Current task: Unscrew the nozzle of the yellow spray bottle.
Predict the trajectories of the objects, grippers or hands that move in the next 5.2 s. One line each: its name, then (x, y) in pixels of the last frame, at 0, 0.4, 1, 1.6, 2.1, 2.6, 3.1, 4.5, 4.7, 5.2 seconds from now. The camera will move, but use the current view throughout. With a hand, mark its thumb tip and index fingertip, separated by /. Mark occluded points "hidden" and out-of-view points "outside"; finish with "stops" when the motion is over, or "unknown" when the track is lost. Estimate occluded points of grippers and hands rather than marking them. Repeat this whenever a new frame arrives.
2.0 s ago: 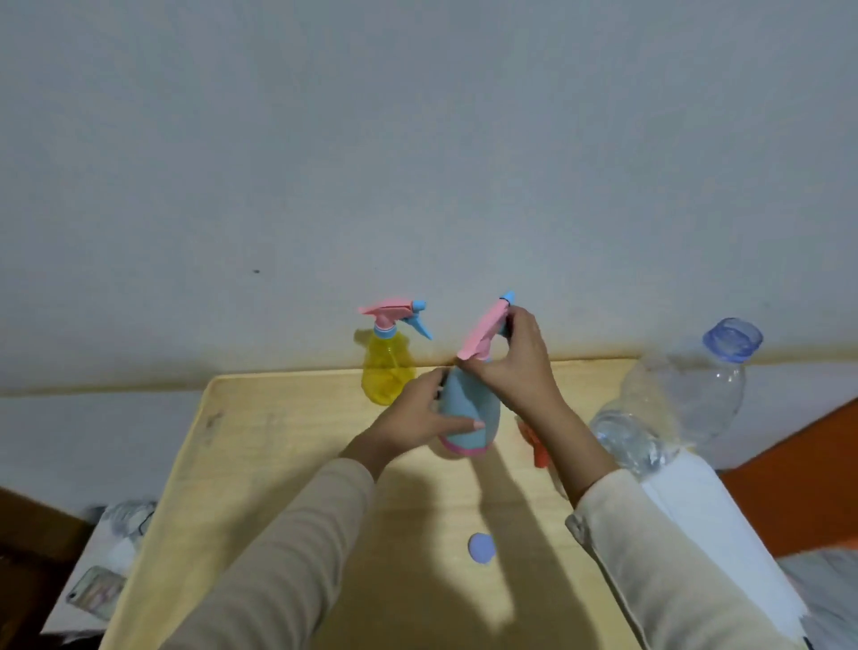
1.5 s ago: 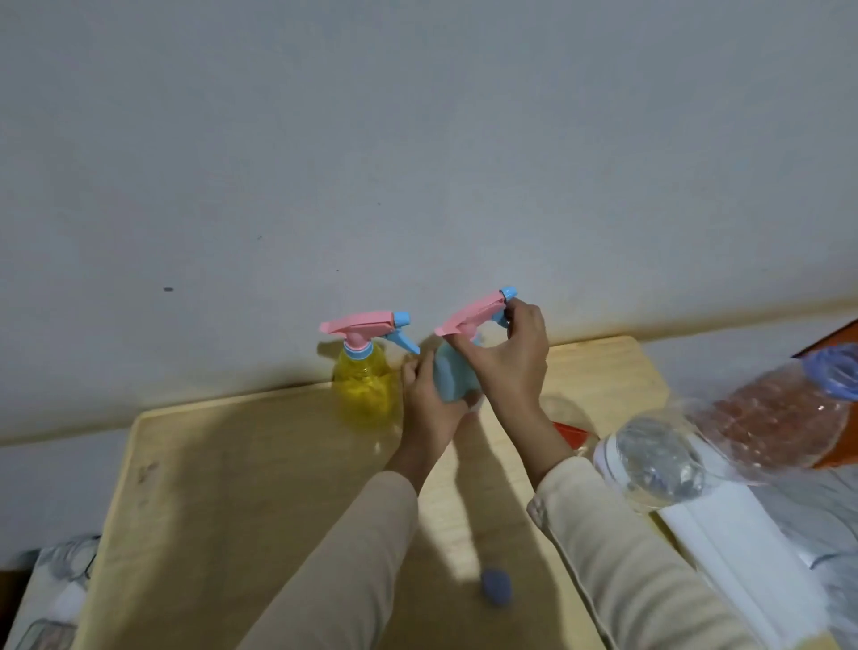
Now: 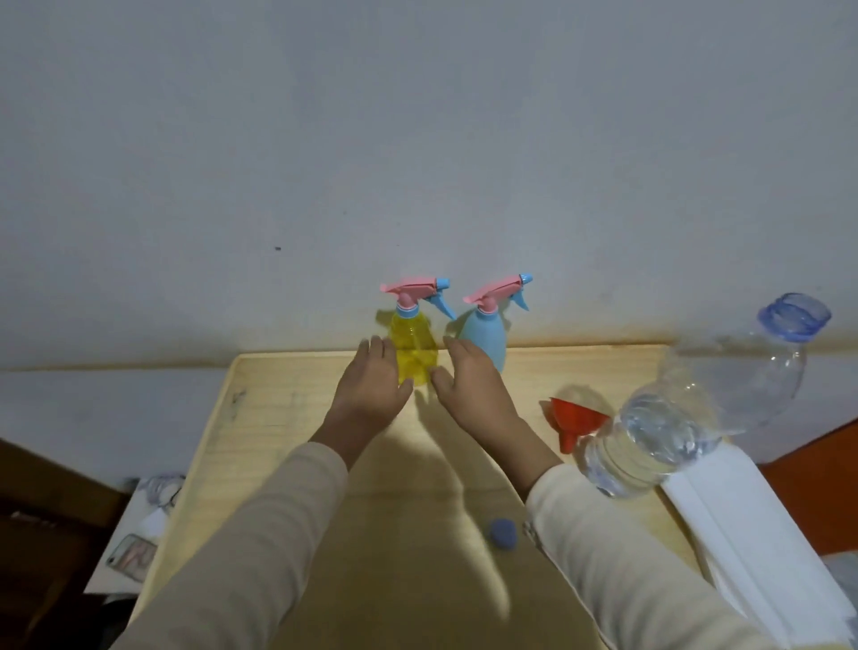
yellow plastic bottle: (413, 347) (411, 339) (416, 358) (472, 477) (500, 546) (489, 544) (467, 524) (390, 439) (391, 442) (381, 446)
pink and blue spray nozzle with tube: (417, 292) (419, 288) (430, 287) (511, 368) (521, 413) (473, 397) (456, 381) (458, 433) stops
red funnel: (574, 421) (574, 421) (574, 421) (574, 421) (574, 421) (574, 421) (574, 421) (574, 421) (574, 421) (565, 405)
left hand: (409, 371)/(385, 338) (404, 342)/(396, 328) (421, 364)/(402, 328) (494, 491)/(453, 407) (539, 570)/(482, 461) (522, 565)/(464, 464) (496, 543)/(442, 445) (402, 463)/(370, 394) (403, 466)/(373, 396) (390, 471)/(356, 404)
right hand: (435, 363)/(442, 339) (404, 317)/(411, 300) (411, 307)/(419, 311) (468, 384)/(485, 399) (513, 439)/(493, 433) (480, 437)/(496, 422) (458, 421)/(457, 402) (482, 434)/(498, 424) (530, 409)/(588, 404) (545, 382)/(612, 401)

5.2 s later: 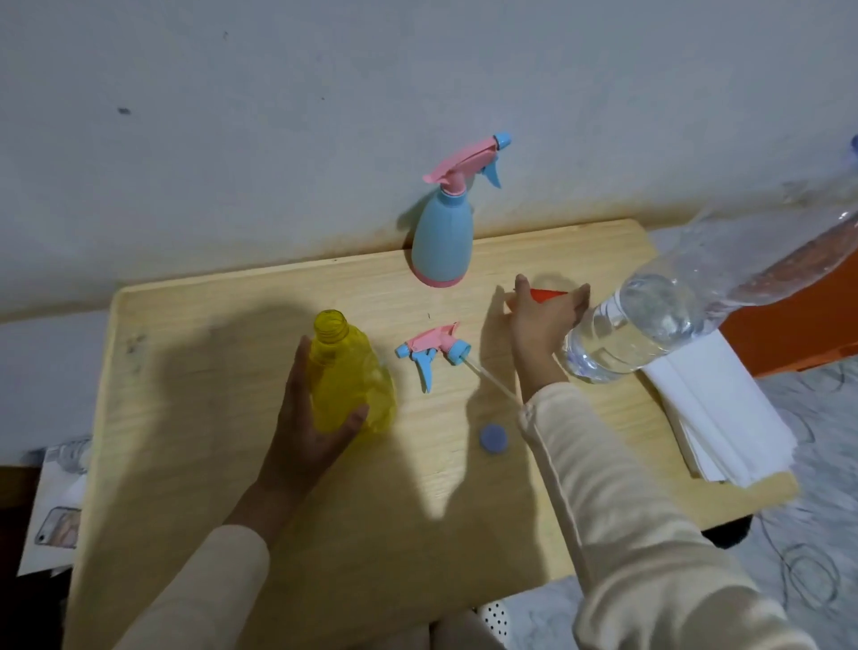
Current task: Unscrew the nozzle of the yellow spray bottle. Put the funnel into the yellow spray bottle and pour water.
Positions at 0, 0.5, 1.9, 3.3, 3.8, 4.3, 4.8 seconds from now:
yellow plastic bottle: (347, 379) (361, 384) (369, 408) stops
red funnel: (543, 298) (489, 284) (348, 362) stops
large clear water bottle: (704, 284) (704, 284) (704, 284) (739, 317) (656, 416) (631, 422) (647, 401)
left hand: (365, 406)/(305, 333) (385, 411)/(324, 337) (394, 440)/(347, 411) outside/(733, 189) (630, 392)/(526, 350) (556, 414)/(456, 394) (543, 408)/(451, 391)
right hand: (521, 275)/(590, 286) (467, 266)/(514, 258) (457, 457)/(444, 328) (664, 399)/(738, 304) (658, 484)/(663, 347) (664, 479)/(632, 345) (688, 467)/(639, 338)

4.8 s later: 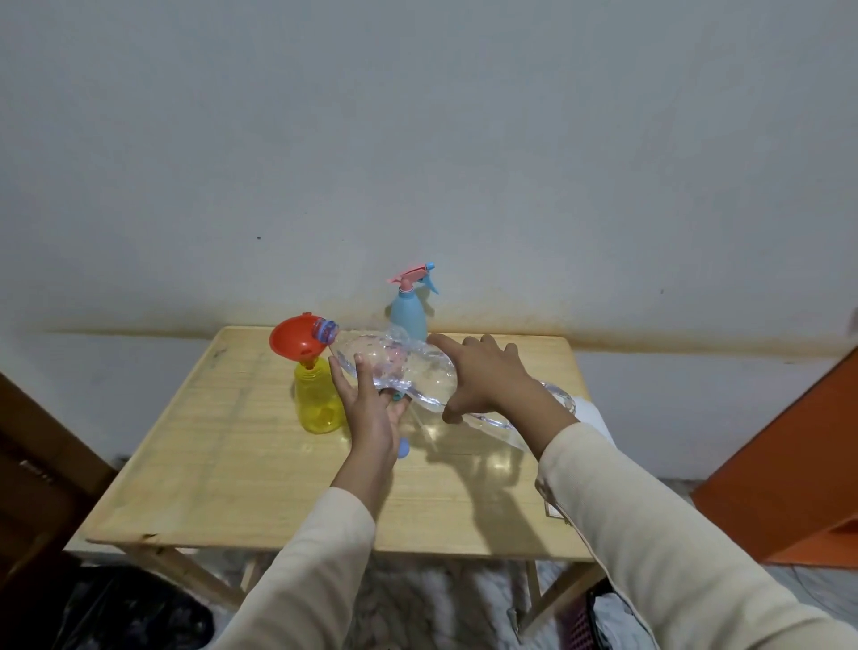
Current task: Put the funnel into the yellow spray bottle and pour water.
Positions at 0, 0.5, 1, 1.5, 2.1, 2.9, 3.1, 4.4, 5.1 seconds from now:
large clear water bottle: (436, 378) (438, 374) (439, 370) (440, 366) (437, 367) (442, 368) (470, 349) (517, 341) (517, 333)
left hand: (364, 354)/(337, 352) (365, 355)/(340, 355) (365, 352)/(341, 357) (364, 350)/(342, 356) (361, 351)/(339, 358) (395, 321)/(358, 304) (456, 293)/(417, 263) (528, 325)/(511, 268) (370, 359)/(346, 331)
right hand: (448, 415)/(429, 340) (453, 409)/(428, 335) (455, 405)/(428, 332) (456, 401)/(429, 329) (454, 403)/(427, 332) (445, 413)/(451, 331) (456, 403)/(488, 324) (514, 364)/(539, 334) (409, 374)/(416, 345)

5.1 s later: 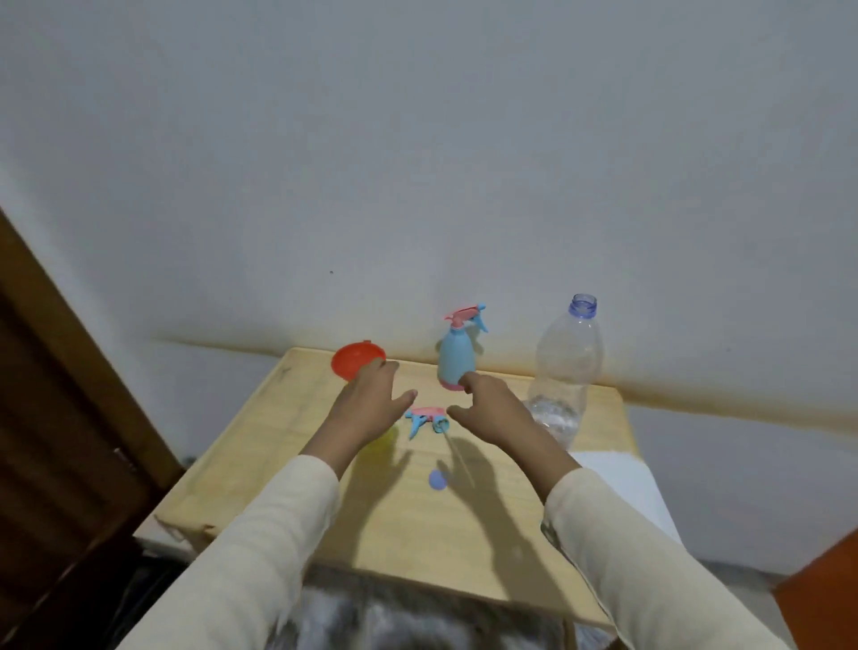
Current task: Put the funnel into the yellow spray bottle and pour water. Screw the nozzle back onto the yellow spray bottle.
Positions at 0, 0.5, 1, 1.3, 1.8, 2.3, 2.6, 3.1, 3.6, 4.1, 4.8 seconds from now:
yellow plastic bottle: (379, 440) (379, 440) (366, 421) (368, 423) (366, 419) stops
red funnel: (357, 359) (351, 353) (348, 353) (345, 348) (336, 339) (327, 335) (323, 339) (327, 333) (429, 367) (446, 394) (411, 383)
left hand: (417, 387)/(398, 360) (347, 403)/(334, 378) (368, 412)/(361, 389) (368, 415)/(365, 391) (368, 410)/(366, 387) (371, 413)/(367, 390) (368, 413)/(363, 388) (369, 414)/(367, 392) (363, 411)/(364, 389) stops
right hand: (451, 405)/(461, 379) (329, 365)/(372, 329) (328, 375)/(367, 339) (331, 372)/(368, 333) (330, 370)/(365, 328) (327, 369)/(364, 328) (328, 380)/(367, 332) (338, 367)/(382, 340) (442, 401)/(488, 383) (455, 431)/(504, 406) (426, 420)/(436, 424)

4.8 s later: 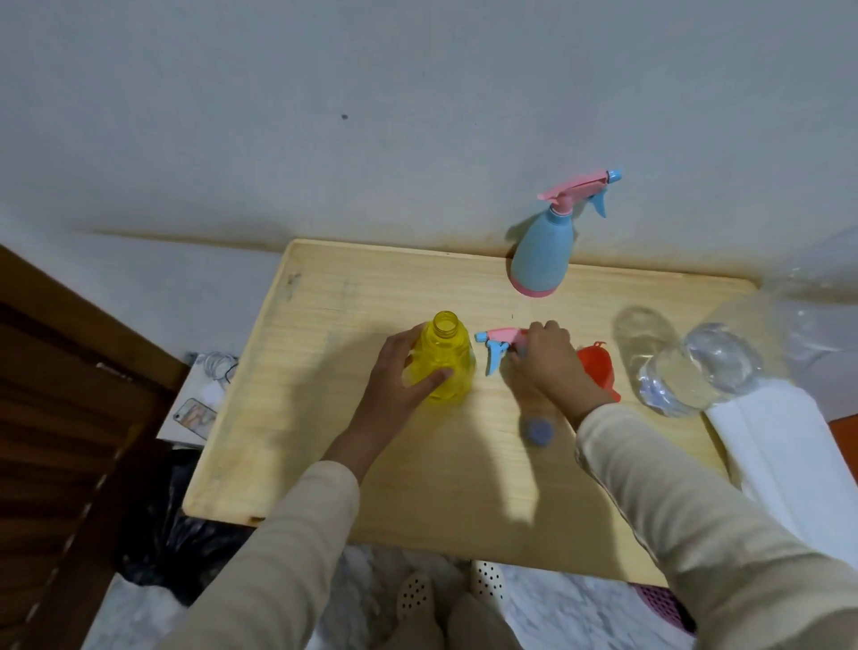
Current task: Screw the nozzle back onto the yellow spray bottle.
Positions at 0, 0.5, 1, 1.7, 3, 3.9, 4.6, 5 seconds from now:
yellow plastic bottle: (442, 359) (443, 361) (442, 361) (440, 361) (456, 297) (442, 303) (436, 315) (453, 311)
pink and blue spray nozzle with tube: (503, 340) (532, 270) (519, 57) (413, 290) (473, 99) (437, 125) (387, 146) (330, 176)
left hand: (448, 369)/(429, 325) (451, 372)/(429, 326) (451, 374)/(435, 329) (471, 387)/(428, 329) (480, 318)/(438, 222) (464, 322)/(423, 217) (458, 327)/(419, 221) (458, 330)/(420, 231)
right hand: (515, 350)/(525, 352) (529, 290)/(536, 290) (497, 175)/(523, 154) (437, 320)/(442, 294) (490, 190)/(480, 185) (476, 208)/(471, 177) (451, 202)/(459, 189) (439, 215)/(467, 202)

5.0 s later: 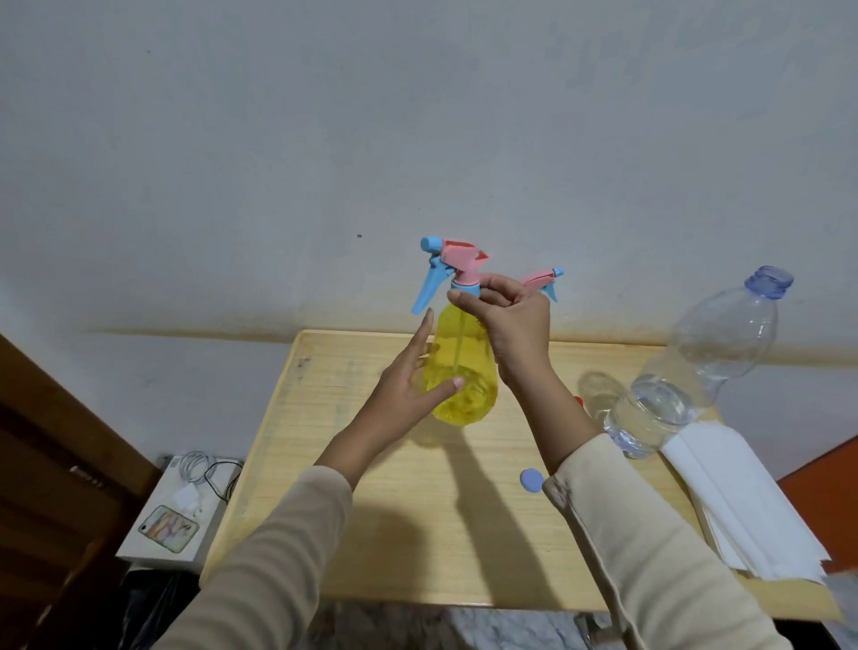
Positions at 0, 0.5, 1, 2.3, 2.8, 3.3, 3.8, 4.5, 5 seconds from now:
yellow plastic bottle: (460, 362) (464, 369) (480, 388) (485, 462) (460, 516) (445, 536) (442, 550) (435, 539) (456, 391)
pink and blue spray nozzle with tube: (456, 260) (460, 268) (481, 280) (466, 353) (428, 402) (404, 417) (407, 426) (400, 421) (468, 305)
left hand: (464, 376)/(433, 307) (496, 386)/(437, 321) (508, 406)/(456, 335) (388, 481)/(363, 483) (342, 506)/(322, 501) (343, 495)/(321, 494) (336, 496)/(318, 496) (333, 494)/(314, 492) (472, 417)/(463, 374)
right hand: (448, 295)/(465, 287) (451, 297)/(472, 292) (478, 321)/(478, 309) (451, 367)/(443, 354) (422, 415)/(425, 420) (397, 422)/(396, 433) (394, 428)/(396, 452) (393, 431)/(397, 440) (448, 299)/(459, 299)

